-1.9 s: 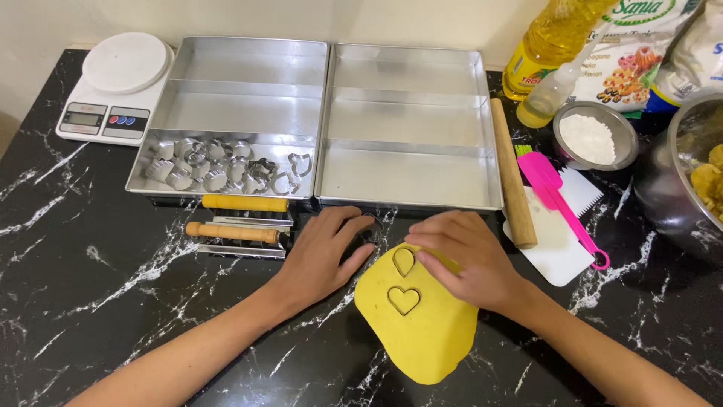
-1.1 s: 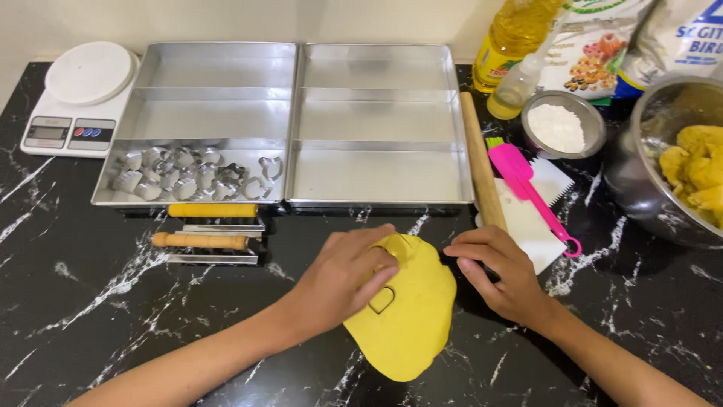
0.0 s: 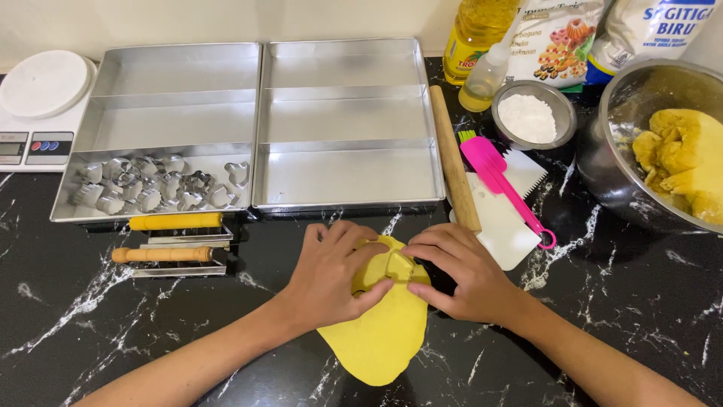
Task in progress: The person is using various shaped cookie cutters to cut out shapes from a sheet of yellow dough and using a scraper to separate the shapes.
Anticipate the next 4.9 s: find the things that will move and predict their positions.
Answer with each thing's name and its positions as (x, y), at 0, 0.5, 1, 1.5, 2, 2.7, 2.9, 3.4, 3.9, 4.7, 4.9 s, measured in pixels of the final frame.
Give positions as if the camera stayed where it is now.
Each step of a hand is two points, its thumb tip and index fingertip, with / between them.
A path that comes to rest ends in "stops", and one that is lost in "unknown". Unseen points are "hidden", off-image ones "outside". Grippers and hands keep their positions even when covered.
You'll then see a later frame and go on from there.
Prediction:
left hand: (388, 284)/(380, 251) (388, 281)/(382, 253) (391, 280)/(385, 253) (384, 282)/(386, 259) (381, 290)/(387, 272) (372, 292)/(385, 270) (374, 294)/(386, 272) (380, 297)/(386, 272) (381, 298)/(385, 273) (389, 269)/(391, 246) (391, 273)/(393, 255)
right hand: (413, 288)/(408, 251) (409, 285)/(404, 250) (411, 284)/(408, 251) (422, 277)/(415, 261) (441, 274)/(417, 267) (441, 272)/(416, 268) (439, 273)/(415, 268) (432, 274)/(415, 267) (430, 275)/(416, 269) (411, 278)/(410, 250) (407, 279)/(407, 255)

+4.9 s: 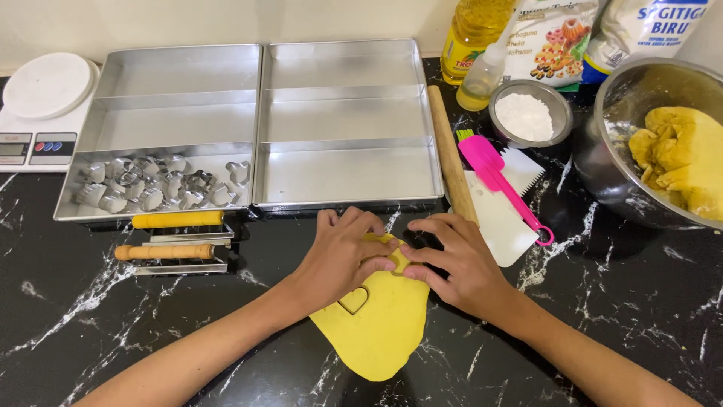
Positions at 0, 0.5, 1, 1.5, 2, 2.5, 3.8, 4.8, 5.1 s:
left hand: (391, 270)/(393, 252) (391, 272)/(393, 251) (392, 289)/(390, 275) (390, 299)/(391, 274) (387, 295)/(388, 272) (386, 290)/(390, 250) (386, 296)/(392, 269) (382, 283)/(387, 262) (382, 289)/(386, 261)
right hand: (407, 277)/(407, 252) (408, 278)/(407, 252) (411, 286)/(409, 269) (415, 286)/(412, 273) (416, 291)/(413, 280) (417, 275)/(410, 251) (421, 289)/(412, 276) (421, 278)/(414, 260) (423, 277)/(413, 259)

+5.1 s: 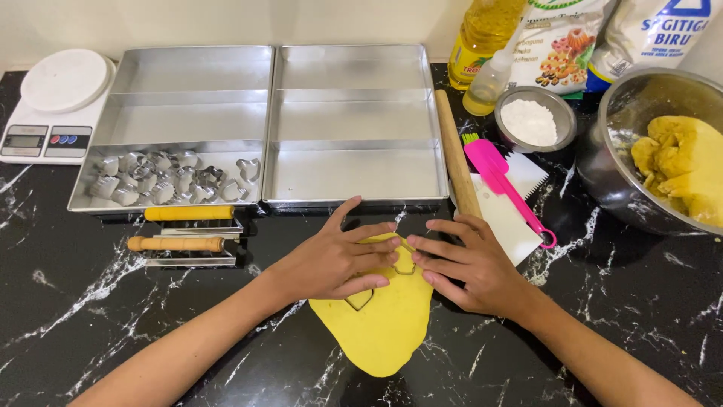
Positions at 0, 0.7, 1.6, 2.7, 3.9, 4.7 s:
left hand: (386, 286)/(390, 260) (384, 286)/(394, 256) (387, 294)/(390, 276) (278, 190)/(274, 178) (155, 159)/(153, 158) (386, 313)/(382, 307)
right hand: (427, 276)/(417, 258) (428, 282)/(416, 264) (424, 288)/(413, 272) (333, 200)/(333, 189) (267, 188)/(273, 182) (442, 250)/(434, 237)

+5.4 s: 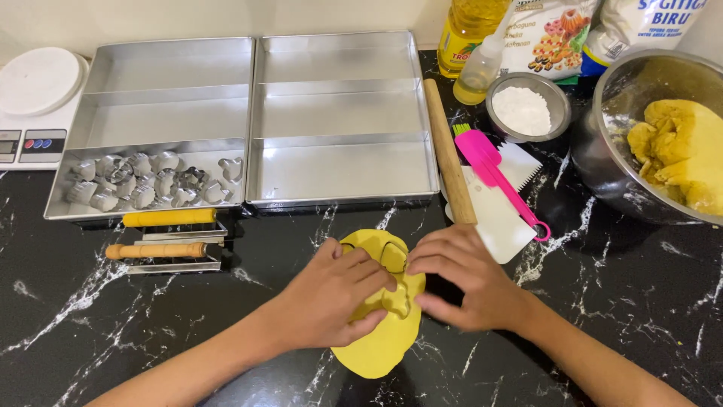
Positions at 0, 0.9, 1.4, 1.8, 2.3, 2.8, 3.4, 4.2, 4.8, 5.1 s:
left hand: (381, 317)/(386, 291) (359, 285)/(364, 270) (362, 286)/(365, 274) (384, 325)/(389, 302) (375, 328)/(382, 304) (373, 332)/(378, 307) (371, 327)/(379, 307) (313, 241)/(331, 226) (321, 241)/(332, 228) (358, 288)/(365, 271)
right hand: (418, 299)/(412, 273) (406, 327)/(397, 282) (409, 325)/(398, 278) (450, 297)/(427, 291) (442, 308)/(414, 299) (440, 311)/(413, 300) (437, 309)/(414, 301) (406, 323)/(396, 287) (401, 315)/(393, 289) (415, 301)/(408, 282)

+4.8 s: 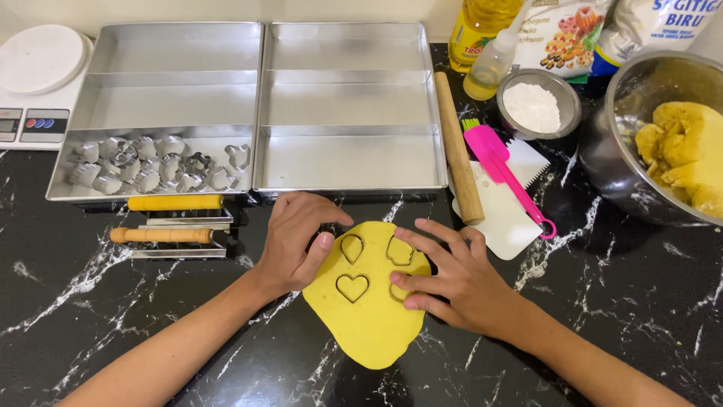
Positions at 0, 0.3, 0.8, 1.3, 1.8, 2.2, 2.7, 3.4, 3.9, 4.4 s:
left hand: (332, 232)/(342, 220) (366, 280)/(373, 264) (375, 315)/(386, 297) (377, 318)/(383, 302) (371, 281)/(378, 261) (354, 250)/(363, 240) (356, 250)/(363, 242) (376, 303)/(389, 287) (384, 328)/(390, 300) (384, 331)/(388, 303)
right hand: (407, 310)/(399, 283) (421, 295)/(415, 276) (427, 319)/(420, 304) (428, 318)/(422, 307) (413, 321)/(405, 286) (409, 319)/(397, 285) (408, 312)/(392, 289) (425, 301)/(412, 285) (444, 301)/(418, 300) (443, 302)/(417, 304)

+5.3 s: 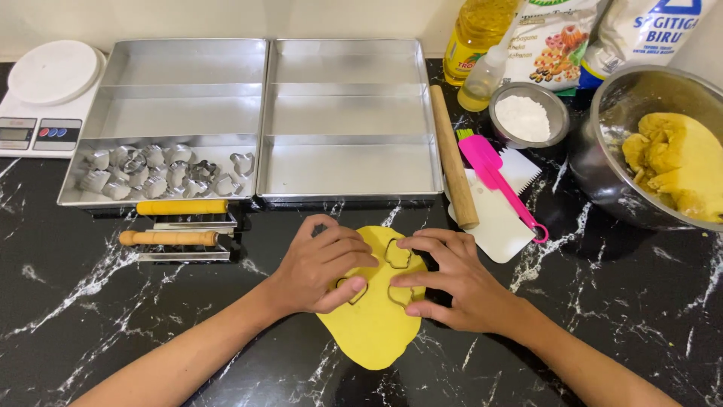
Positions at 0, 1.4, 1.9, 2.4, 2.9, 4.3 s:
left hand: (366, 278)/(371, 260) (368, 268)/(372, 260) (380, 322)/(388, 298) (377, 301)/(380, 281) (271, 174)/(267, 171) (193, 182)/(182, 177)
right hand: (409, 316)/(396, 289) (413, 309)/(407, 282) (417, 323)/(414, 305) (426, 283)/(414, 263) (329, 216)/(335, 212) (287, 213)/(291, 206)

